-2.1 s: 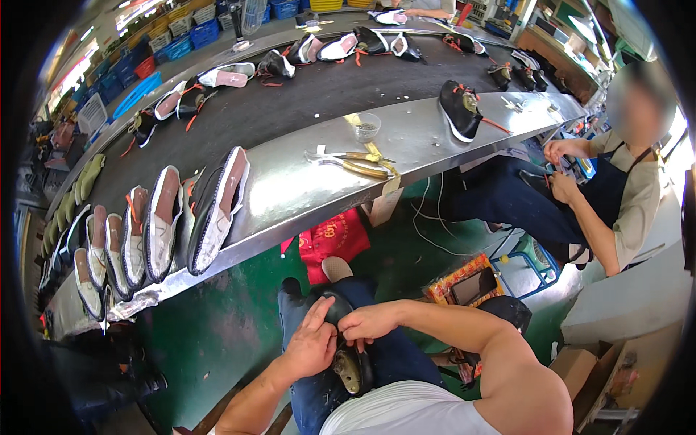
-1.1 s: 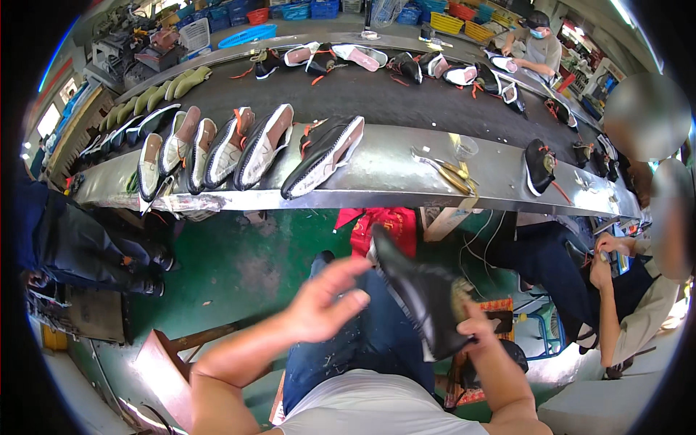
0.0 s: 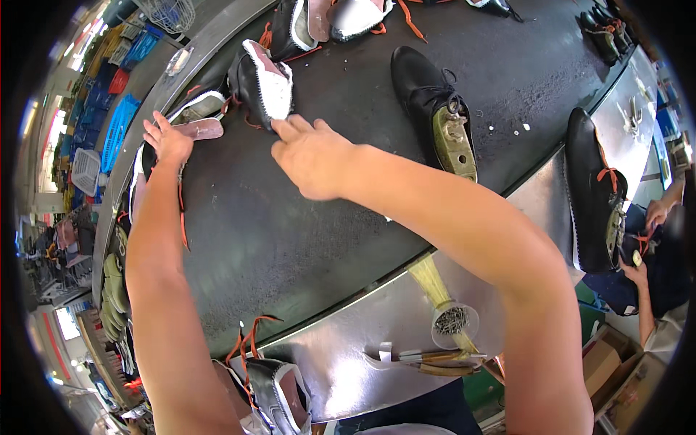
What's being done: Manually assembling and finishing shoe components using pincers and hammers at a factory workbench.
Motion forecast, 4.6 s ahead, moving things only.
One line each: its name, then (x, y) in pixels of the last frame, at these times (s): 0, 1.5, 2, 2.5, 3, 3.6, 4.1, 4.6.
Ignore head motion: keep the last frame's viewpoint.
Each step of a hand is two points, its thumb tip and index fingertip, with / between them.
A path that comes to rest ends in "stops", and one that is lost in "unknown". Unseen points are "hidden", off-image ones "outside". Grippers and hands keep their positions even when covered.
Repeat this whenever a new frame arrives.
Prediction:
black shoe with loose pink insole: (190, 115) outside outside outside outside outside (312, 419) (324, 426)
black shoe with orange laces and white lining: (262, 85) (561, 289) (560, 279) stops
black shoe with orange laces on a last: (278, 397) (278, 397) (278, 397) (278, 397) (278, 397) (259, 400) outside (388, 418)
left hand: (184, 135)/(153, 112) outside/(315, 408) outside (361, 410)/(363, 392) (367, 411)/(366, 387) (261, 406)/(269, 389) outside/(298, 427) (413, 429)/(385, 412)
right hand: (308, 171)/(291, 151) (531, 294)/(553, 278) outside/(385, 424) (360, 403)/(349, 382) (364, 397)/(364, 371) (365, 408)/(331, 404) (333, 341)/(303, 350) (391, 425)/(381, 407)

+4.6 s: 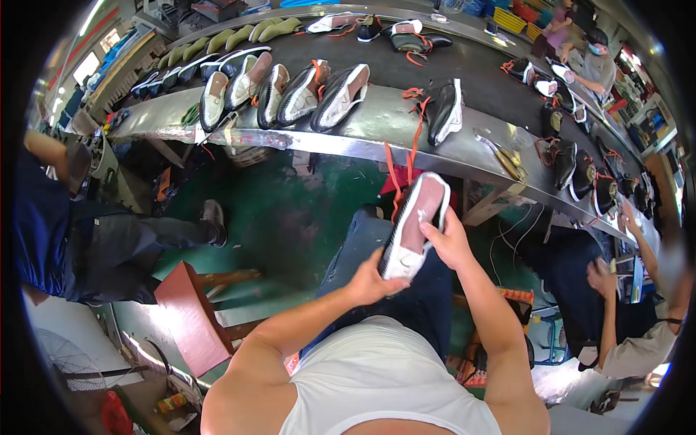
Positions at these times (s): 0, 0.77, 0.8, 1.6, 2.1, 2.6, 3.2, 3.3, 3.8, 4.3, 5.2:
black shoe with orange laces on a last: (414, 228) (394, 267) (395, 267) (397, 269) (386, 266) (389, 270) (394, 267) (392, 270) (388, 270) (388, 272) (413, 317)
metal pincers with yellowish handles: (501, 157) (501, 157) (501, 157) (501, 157) (498, 156) (420, 272) (425, 261) (422, 267) (411, 251) (409, 269) (450, 351)
left hand: (406, 283)/(388, 251) (395, 260)/(412, 214) (389, 261)/(409, 214) (413, 246)/(415, 215) (389, 238)/(394, 215) (392, 238)/(395, 217) (399, 233)/(401, 215) (395, 236)/(397, 217) (388, 232)/(390, 218) (391, 232)/(392, 220) (408, 349)/(416, 340)
right hand: (423, 224)/(426, 203) (423, 253)/(421, 225) (422, 251)/(418, 225) (493, 175)/(500, 161) (505, 164)/(504, 169) (414, 292)/(407, 289) (436, 269)/(418, 270) (424, 280)/(414, 277) (411, 267)/(413, 264) (416, 293)/(419, 279) (416, 344)/(436, 324)

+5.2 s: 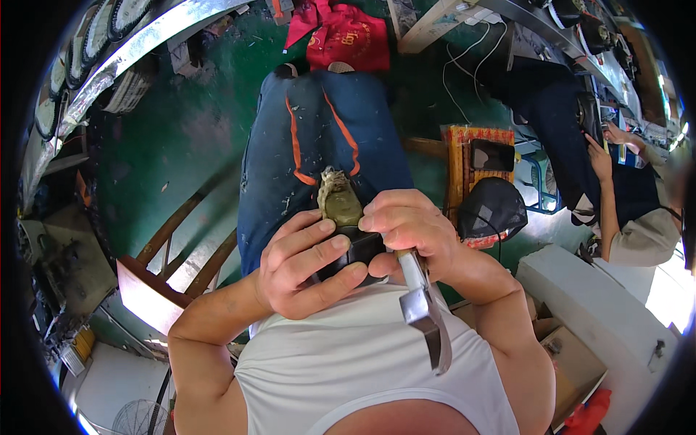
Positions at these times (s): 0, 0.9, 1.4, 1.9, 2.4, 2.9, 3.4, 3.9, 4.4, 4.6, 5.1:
black shoe with orange laces on a last: (346, 228) (362, 199) (353, 128) (338, 146) (350, 146) (342, 138) (350, 140) (350, 141) (347, 131) (330, 129) (345, 149)
metal pincers with yellowish handles: (419, 294) (449, 161) (403, 43) (382, 128) (366, 164) (351, 169) (369, 131) (366, 107) (395, 158) (419, 153) (395, 161)
left hand: (357, 273)/(361, 268) (330, 149)/(334, 139) (345, 155)/(326, 118) (309, 138)/(314, 151) (338, 182)/(318, 139) (301, 125)/(315, 124) (333, 140)/(329, 110) (346, 163)/(338, 124) (324, 190)/(304, 147) (307, 143)/(285, 90) (329, 139)/(320, 134)
right hand: (363, 272)/(385, 239) (395, 240)/(399, 153) (373, 76)/(383, 68) (366, 156)/(369, 141) (394, 176)/(386, 154) (359, 191)/(368, 181) (381, 156)/(387, 148) (372, 123)/(386, 127) (397, 163)/(392, 173) (423, 157)/(405, 164) (398, 190)/(399, 186)

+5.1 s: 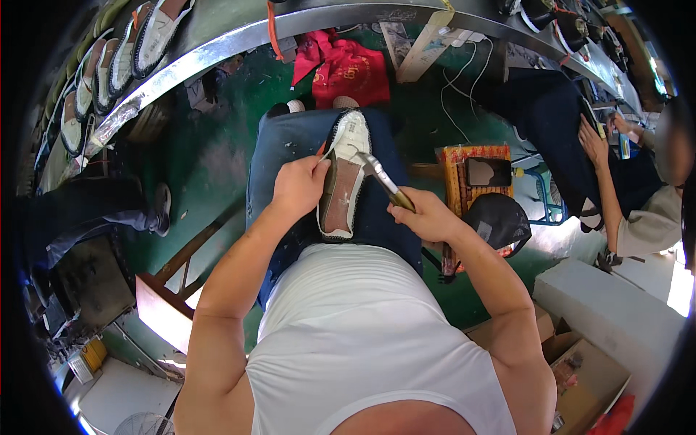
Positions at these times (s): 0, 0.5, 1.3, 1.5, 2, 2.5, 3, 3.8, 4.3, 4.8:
black shoe with orange laces on a last: (344, 176) (356, 175) (350, 174) (351, 175) (349, 176) (356, 174) (355, 173) (340, 167) (322, 161) (328, 154)
metal pincers with yellowish handles: (387, 184) (377, 169) (387, 188) (398, 158) (384, 156) (381, 209) (372, 144) (402, 106) outside outside
left hand: (328, 168)/(322, 164) (334, 169)/(330, 172) (349, 153)/(341, 145) (354, 154)/(345, 150) (356, 162)/(338, 150) (355, 173)/(339, 140) (346, 187)/(326, 148) (358, 174)/(323, 124) (299, 137)/(318, 137) (302, 140)/(308, 133)
right hand: (393, 210)/(394, 207) (392, 193)/(401, 192) (397, 197)/(383, 206) (400, 171)/(397, 183) (392, 175)/(405, 189) (392, 222)/(404, 221) (381, 157)/(391, 169) (408, 128)/(413, 142) (382, 58)/(391, 43) (367, 133)/(359, 147)

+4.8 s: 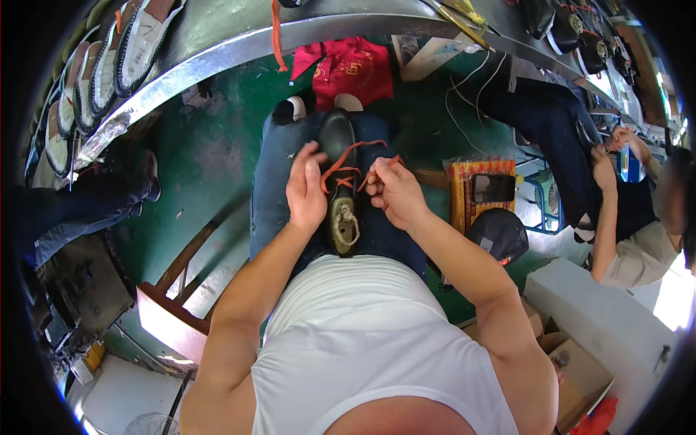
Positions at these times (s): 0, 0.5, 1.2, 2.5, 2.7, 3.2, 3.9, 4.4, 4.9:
black shoe with orange laces on a last: (341, 183) (328, 203) (331, 186) (337, 185) (336, 185) (338, 178) (339, 194) stops
left hand: (313, 163)/(317, 152) (352, 194)/(357, 186) (335, 172)/(329, 171) (295, 213)/(301, 212) (311, 189)/(320, 184) (324, 179)/(329, 175) outside outside (333, 7)/outside
right hand: (380, 156)/(371, 170) (323, 183)/(314, 171) (354, 169)/(345, 169) (375, 166)/(372, 161) (336, 167)/(334, 168) (338, 183)/(338, 187) outside outside outside

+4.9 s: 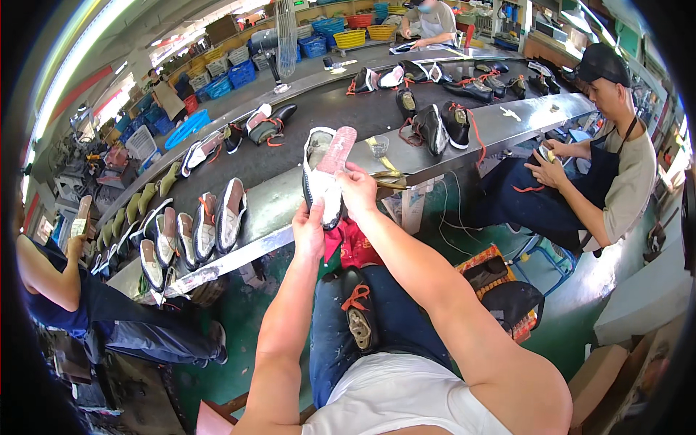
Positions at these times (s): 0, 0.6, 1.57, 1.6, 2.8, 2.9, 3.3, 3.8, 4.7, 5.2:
black shoe with loose pink insole: (324, 176) (291, 170) (294, 188) stops
black shoe with orange laces on a last: (358, 309) (356, 310) (384, 202) (377, 190) (329, 132) (329, 132) (329, 132) (329, 132) (329, 132) hidden
black shoe with orange laces on a last: (231, 215) (231, 215) (231, 215) (231, 215) (353, 308) (370, 309) (358, 312) (356, 309) (355, 314) (339, 317)
metal pincers with yellowish handles: (387, 179) (387, 179) hidden hidden (387, 188) (391, 196) (397, 288) (364, 266) (361, 265) (373, 301)
left hand: (320, 202)/(322, 195) (283, 192)/(301, 190) (275, 276)/(270, 271) (264, 270)/(255, 262) (363, 329)/(335, 309) (374, 327)/(350, 314) (360, 275)/(359, 268) (336, 303)/(343, 266) (344, 310)/(340, 277) (324, 294)/(321, 275)
right hand: (335, 175)/(337, 179) (355, 278)/(363, 272) (421, 219)/(396, 210) (413, 198)/(390, 194) (403, 197)/(391, 185) (402, 204)/(397, 191) (399, 302)/(400, 301) (368, 289)/(367, 273) (370, 286)/(367, 272) (381, 318)/(377, 314)

